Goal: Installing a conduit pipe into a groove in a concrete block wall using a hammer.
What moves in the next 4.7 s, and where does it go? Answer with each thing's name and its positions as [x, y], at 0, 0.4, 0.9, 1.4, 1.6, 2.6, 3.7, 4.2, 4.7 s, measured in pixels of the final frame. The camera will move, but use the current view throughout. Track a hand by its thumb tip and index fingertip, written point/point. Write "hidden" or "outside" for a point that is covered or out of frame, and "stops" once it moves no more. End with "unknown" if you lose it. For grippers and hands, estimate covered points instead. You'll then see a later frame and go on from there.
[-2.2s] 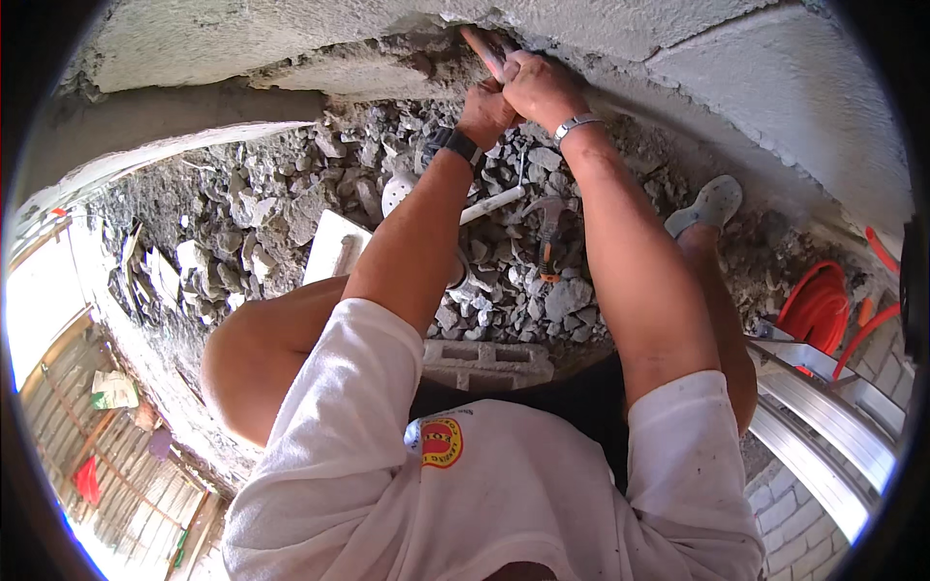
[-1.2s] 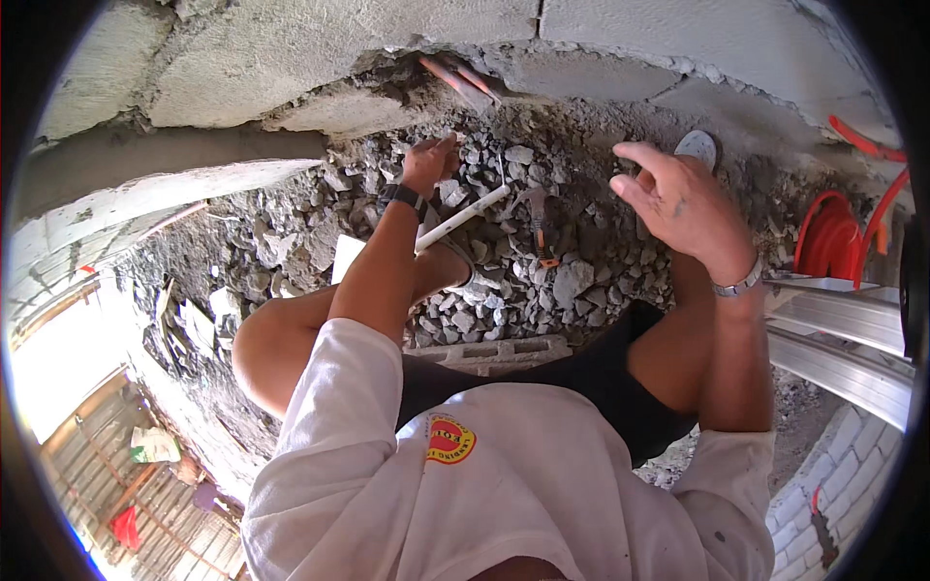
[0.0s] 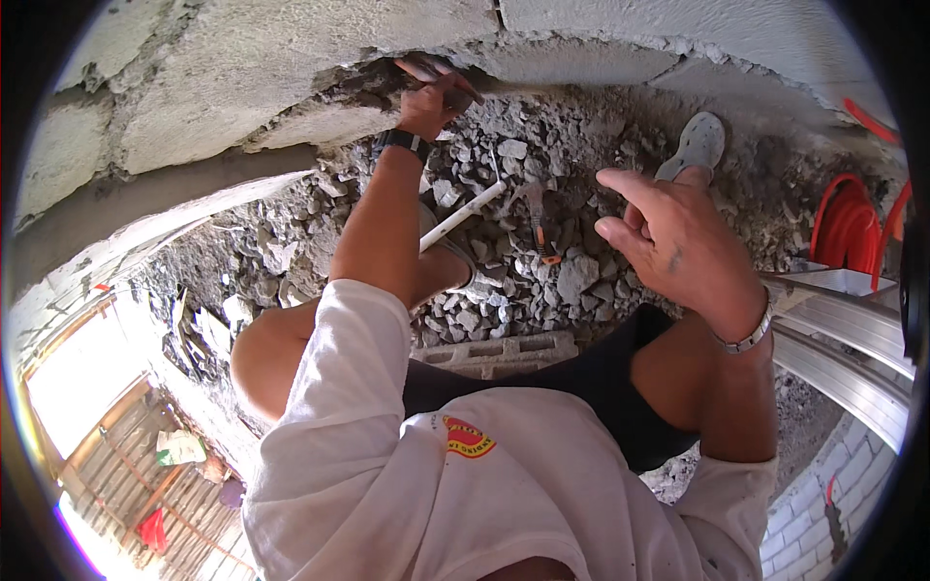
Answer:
short white plastic pipe: [461, 215] [461, 215] [463, 218] [400, 246] [346, 286] [306, 319] [322, 303] [317, 272] [296, 276]
left hand: [457, 79]/[465, 87] [437, 72]/[455, 76] [467, 228]/[454, 211] [405, 235]/[395, 217] [351, 249]/[343, 228] [321, 288]/[311, 267] [328, 278]/[320, 261] [333, 261]/[326, 245] [330, 264]/[322, 236]
right hand: [613, 226]/[616, 182] [606, 239]/[612, 194] [583, 206]/[591, 172] [603, 157]/[613, 137] [620, 154]/[630, 145] [710, 203]/[709, 214] [547, 217]/[565, 214] [533, 232]/[556, 215] [532, 236]/[563, 224]

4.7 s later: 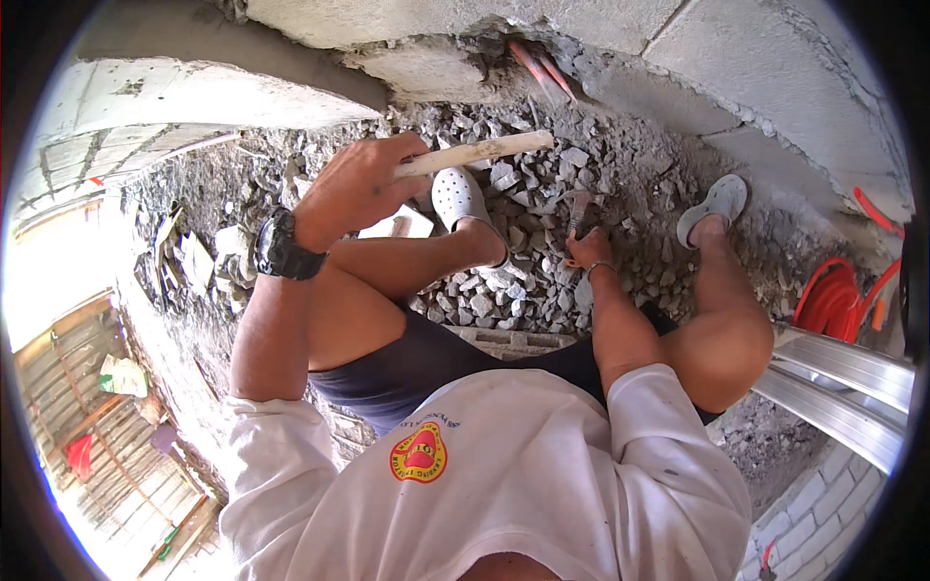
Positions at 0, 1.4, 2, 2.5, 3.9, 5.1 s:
short white plastic pipe: [458, 155] [456, 122] [550, 113] [567, 110] [551, 122] [570, 124]
claw hammer: [586, 224] [656, 182] [748, 239] [711, 201] [612, 156] [567, 113]
left hand: [425, 184]/[422, 157] [446, 159]/[431, 158] [553, 134]/[556, 168] [569, 133]/[566, 160] [559, 149]/[569, 182] [579, 142]/[588, 177]
right hand: [564, 240]/[591, 237] [659, 197]/[636, 202] [707, 239]/[703, 249] [667, 222]/[676, 228] [619, 178]/[643, 179] [581, 137]/[606, 128]

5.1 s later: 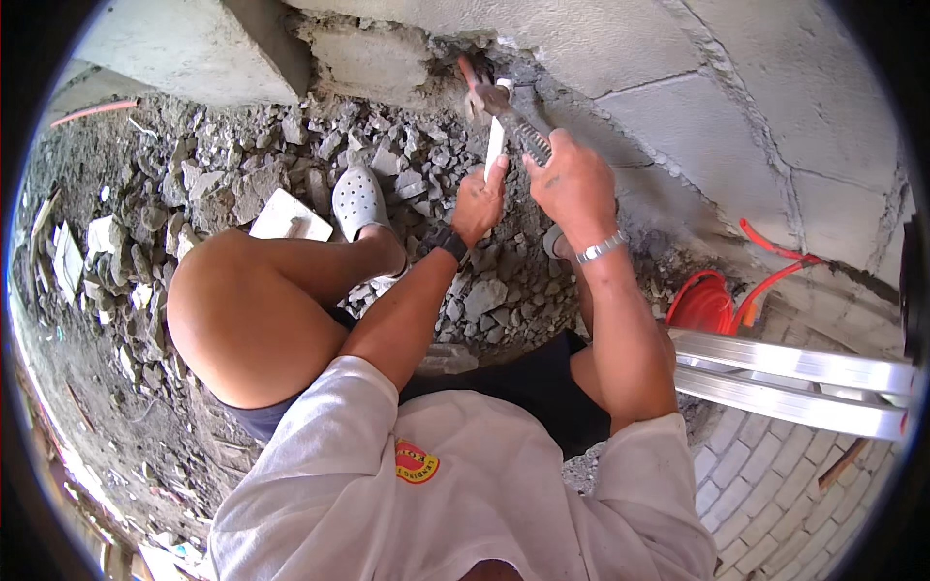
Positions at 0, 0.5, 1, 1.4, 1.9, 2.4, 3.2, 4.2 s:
short white plastic pipe: [496, 139] [495, 133] [493, 123] [507, 125] [495, 127] [500, 114] [493, 121] [500, 91]
claw hammer: [523, 134] [524, 130] [482, 141] [527, 163] [492, 151] [477, 132] [510, 147] [474, 122]
left hand: [502, 157]/[503, 191] [496, 157]/[495, 187] [500, 167]/[496, 184] [498, 169]/[488, 181] [496, 170]/[490, 181] [492, 162]/[482, 172] [497, 168]/[483, 182] [487, 159]/[468, 176]
right hand: [529, 158]/[554, 152] [535, 169]/[560, 164] [504, 173]/[530, 165] [529, 176]/[549, 172] [508, 183]/[532, 174] [496, 162]/[518, 151] [532, 175]/[550, 169] [498, 154]/[520, 142]

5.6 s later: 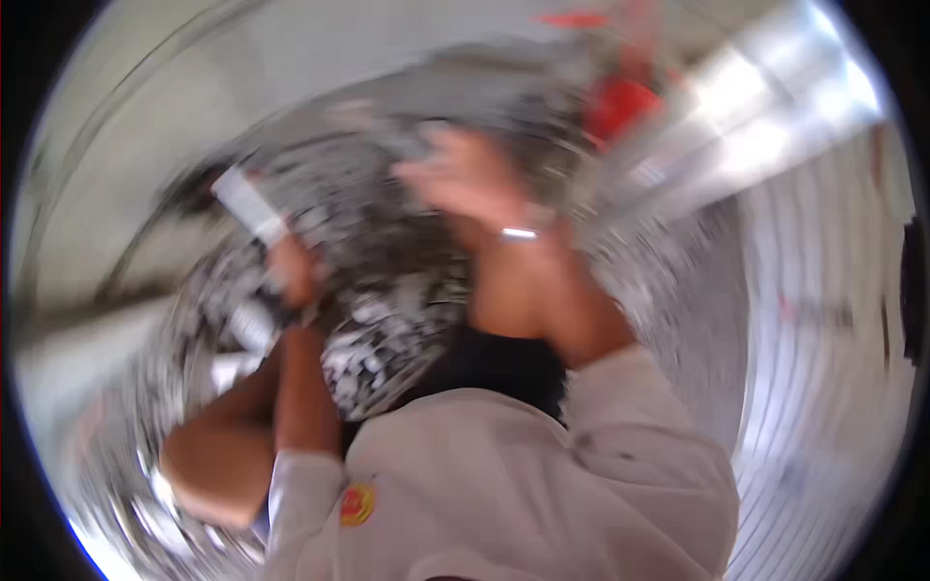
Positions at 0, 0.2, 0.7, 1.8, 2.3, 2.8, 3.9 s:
short white plastic pipe: [253, 209] [320, 188] [381, 118] [304, 153] [303, 168] [309, 172] [336, 167]
claw hammer: [400, 141] [538, 117] [550, 308] [625, 250] [545, 153] [452, 196] [553, 189]
left hand: [329, 212]/[317, 213] [340, 202]/[345, 227] [362, 167]/[338, 176] [280, 185]/[264, 189] [282, 200]/[263, 202] [288, 202]/[272, 198] [317, 195]/[297, 172]
right hand: [452, 158]/[477, 155] [528, 148]/[555, 159] [538, 317]/[544, 321] [622, 276]/[607, 283] [541, 163]/[557, 156] [495, 216]/[495, 211] [561, 204]/[579, 204]

